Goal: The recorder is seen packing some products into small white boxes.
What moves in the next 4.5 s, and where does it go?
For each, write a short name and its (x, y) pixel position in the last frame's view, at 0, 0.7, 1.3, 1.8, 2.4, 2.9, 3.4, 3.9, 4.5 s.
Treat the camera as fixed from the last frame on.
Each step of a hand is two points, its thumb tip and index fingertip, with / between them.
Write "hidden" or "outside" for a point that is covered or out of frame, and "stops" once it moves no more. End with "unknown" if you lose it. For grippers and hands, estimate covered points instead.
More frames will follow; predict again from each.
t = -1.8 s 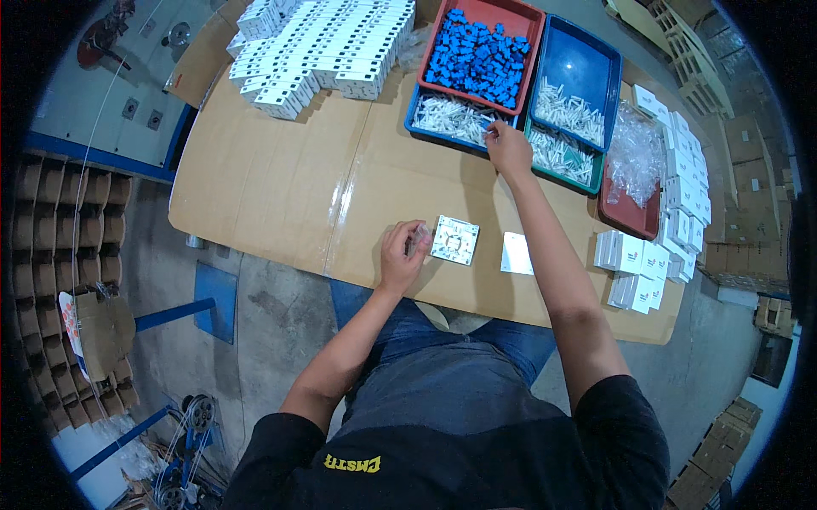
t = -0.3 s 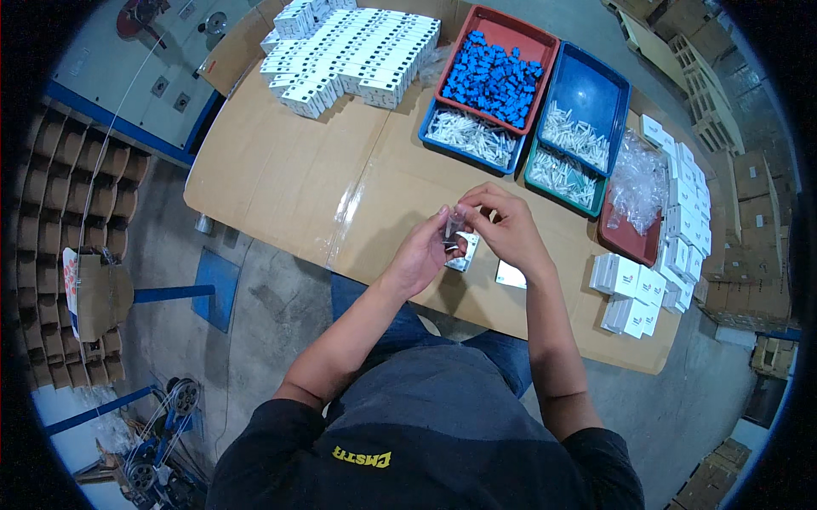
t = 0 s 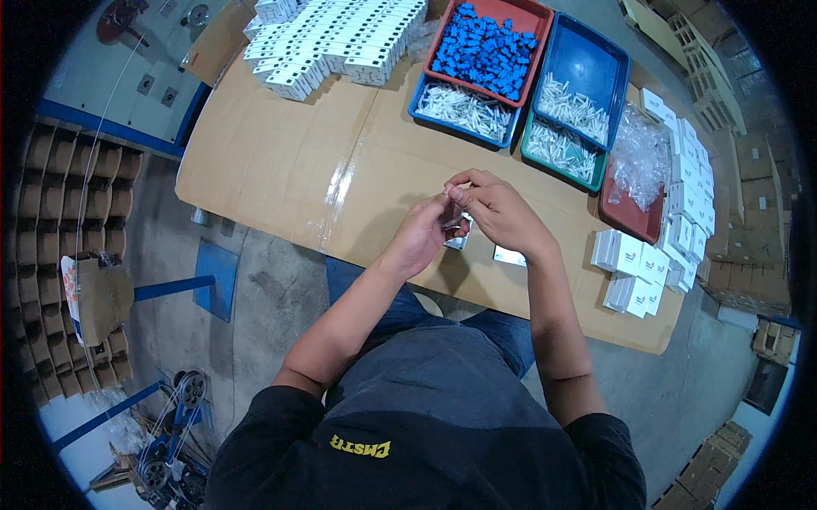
small clear plastic bag: (451, 217) (436, 237) (433, 229) (463, 197) (492, 204) (480, 210) (460, 224) (455, 224) (467, 208)
small metal screw: hidden hidden hidden (595, 123) (535, 182) (496, 196) hidden hidden hidden
left hand: (442, 189)/(464, 199) (428, 215)/(448, 224) (422, 211)/(442, 218) (446, 177)/(476, 177) (486, 195)/(500, 180) (474, 185)/(502, 189) (448, 203)/(478, 211) (440, 204)/(471, 210) (454, 186)/(485, 191)
right hand: (456, 195)/(454, 198) (575, 142)/(574, 139) (584, 122)/(586, 119) (583, 122)/(584, 124) (543, 182)/(544, 175) (510, 196)/(506, 182) (538, 169)/(536, 166) (561, 154)/(564, 156) (523, 174)/(521, 169)

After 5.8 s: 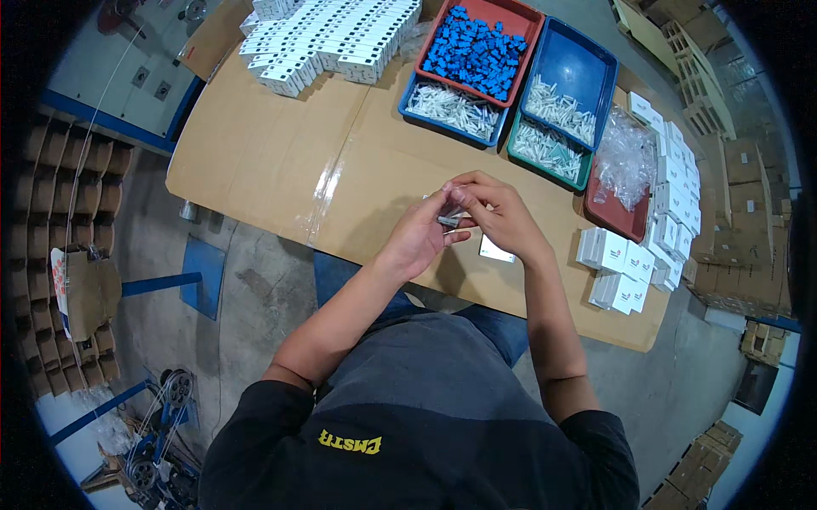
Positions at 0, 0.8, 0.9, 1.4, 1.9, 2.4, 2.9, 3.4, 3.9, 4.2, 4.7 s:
small clear plastic bag: (451, 214) (428, 221) (425, 216) (419, 204) (435, 213) (449, 218) (445, 210) (452, 215) stops
thin white sleeve: hidden hidden (463, 110) (450, 161) (437, 199) hidden hidden hidden hidden hidden hidden
left hand: (444, 186)/(465, 193) (416, 199)/(444, 206) (410, 196)/(440, 202) (405, 185)/(437, 188) (422, 188)/(450, 197) (447, 213)/(454, 210) (440, 202)/(448, 200) (447, 208)/(450, 203) (456, 210)/(458, 205) (446, 201)/(447, 195) (447, 204)/(449, 198)
right hand: (461, 192)/(452, 192) (462, 116)/(467, 108) (458, 113)/(462, 107) (470, 153)/(473, 150) (449, 199)/(450, 193) (463, 224)/(467, 218) (464, 210)/(462, 202) (481, 200)/(476, 195) (470, 209)/(467, 206) (478, 206)/(472, 200) (468, 212)/(466, 209)

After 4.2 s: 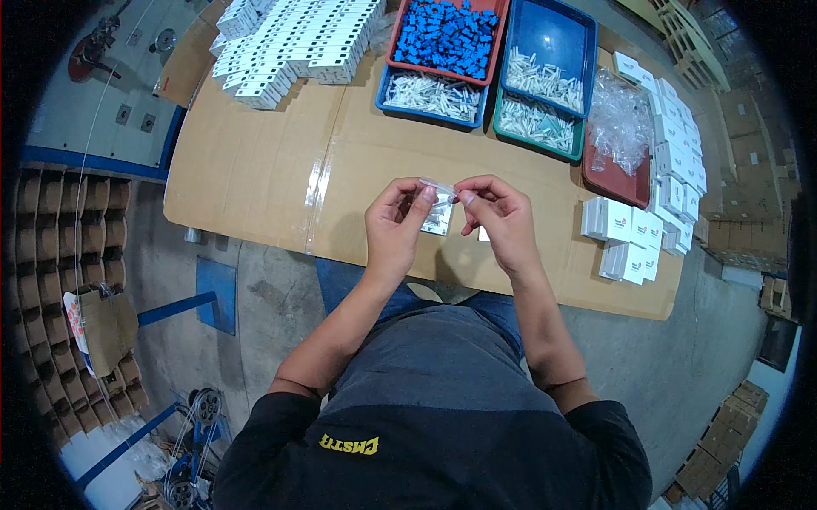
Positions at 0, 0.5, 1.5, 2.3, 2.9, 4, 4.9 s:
small clear plastic bag: (439, 200) (438, 204) (443, 208) (443, 209) (444, 209) (424, 226) (429, 210)
left hand: (429, 192)/(430, 186) (431, 195)/(432, 189) (436, 197)/(437, 191) (436, 196)/(438, 195) (440, 205)/(441, 199) (415, 224)/(415, 216) (422, 212)/(418, 203)
right hand: (463, 193)/(456, 187) (454, 201)/(452, 198) (456, 201)/(456, 197) (455, 203)/(455, 199) (449, 208)/(452, 205) (437, 235)/(434, 226) (443, 216)/(445, 211)

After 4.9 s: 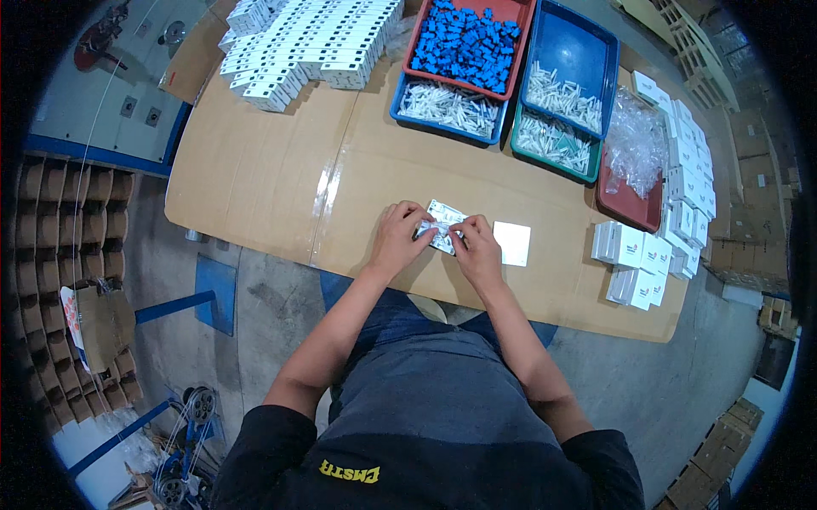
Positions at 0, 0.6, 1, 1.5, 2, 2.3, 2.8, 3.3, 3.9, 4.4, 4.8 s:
blue plastic adapter: hidden hidden hidden hidden hidden hidden (485, 6) (482, 46) (469, 163) (439, 208) (437, 205)
left hand: (433, 230)/(429, 220) (435, 242)/(430, 224) (440, 249)/(432, 225) (444, 249)/(431, 199) (448, 249)/(430, 200) (448, 248)/(430, 203) (449, 249)/(429, 204) (450, 246)/(430, 202) stops
right hand: (454, 234)/(456, 229) (453, 242)/(454, 237) (459, 233)/(462, 228) (464, 226)/(465, 221) (504, 132)/(504, 127) (504, 28)/(506, 22) (482, 7)/(485, 4) (500, 49)/(481, 31) (479, 174)/(475, 158) (443, 217)/(443, 204) (442, 217)/(440, 204)

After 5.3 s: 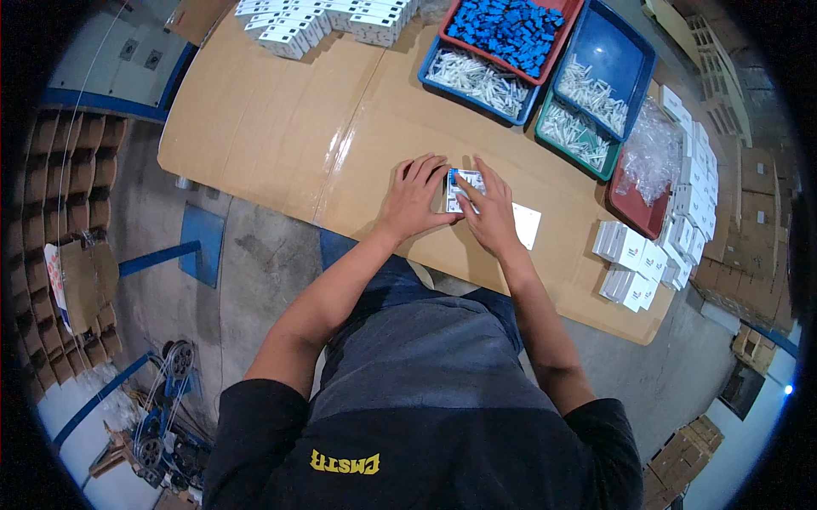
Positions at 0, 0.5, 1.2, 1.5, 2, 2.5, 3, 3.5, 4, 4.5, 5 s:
small clear plastic bag: (462, 195) (462, 195) (466, 209) (473, 216) (472, 216) (476, 218) (474, 219) (470, 220) hidden hidden hidden
white plastic box base: (465, 191) (466, 189) (470, 214) (477, 221) (475, 220) (478, 224) (478, 225) (474, 226) (470, 232) stops
white square box lid: (522, 226) (516, 226) (539, 209) (544, 218) (542, 223) (539, 223) (539, 223) (521, 217) (487, 236) stops
blue plastic adapter: (453, 176) (452, 172) (486, 193) (495, 202) (494, 204) (498, 208) (498, 209) (491, 211) hidden hidden hidden
left hand: (458, 215)/(448, 167) (456, 210)/(447, 161) (472, 215)/(485, 181) (482, 236)/(493, 189) (470, 234)/(487, 191) (481, 237)/(495, 201) (477, 236)/(492, 199) (460, 193)/(493, 197) (453, 188)/(489, 205) stops
right hand: (468, 198)/(468, 178) (519, 224)/(532, 221) (542, 218)/(543, 197) (549, 219)/(551, 203) (557, 219)/(546, 188) (566, 212)/(539, 187) (569, 211)/(539, 184) (522, 230)/(520, 195) (464, 257)/(473, 214) (461, 260)/(467, 216) (462, 263)/(465, 219)

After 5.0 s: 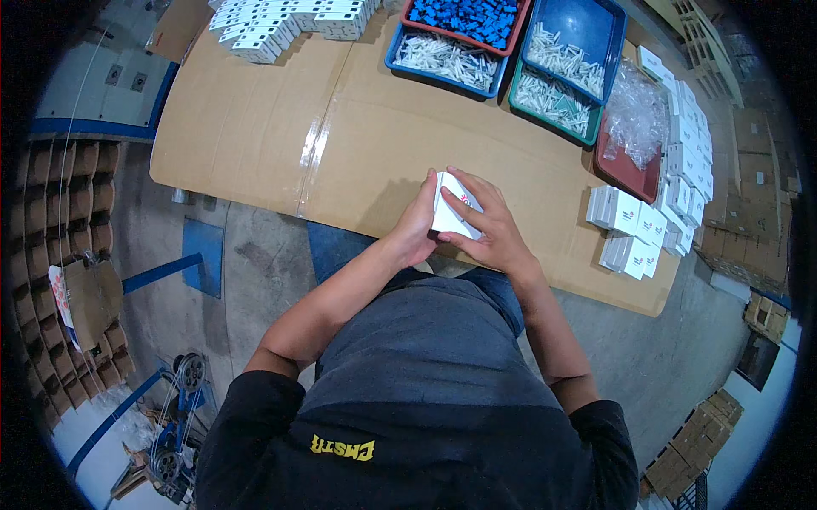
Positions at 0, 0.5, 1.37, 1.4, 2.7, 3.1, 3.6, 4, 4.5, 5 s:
white plastic box base: (452, 209) (450, 208) (446, 196) (446, 195) (459, 202) (468, 179) (447, 170) (476, 211) (472, 218) (461, 210)
white square box lid: (458, 205) (455, 206) (450, 188) (450, 188) (461, 186) (476, 172) (442, 161) (475, 200) (472, 209) (459, 200)
left hand: (431, 169)/(465, 184) (427, 169)/(466, 187) (403, 158)/(463, 162) (403, 159)/(464, 162) (427, 157)/(478, 171) (442, 179)/(429, 151) (450, 185)/(441, 153) (467, 227)/(471, 188) (458, 230)/(472, 199) (458, 221)/(461, 189)
right hand: (444, 239)/(440, 192) (443, 237)/(437, 190) (455, 225)/(447, 170) (454, 224)/(446, 170) (461, 220)/(459, 180) (466, 192)/(478, 168) (464, 203)/(483, 160) (479, 227)/(493, 180) (478, 231)/(485, 198) (473, 224)/(476, 189)

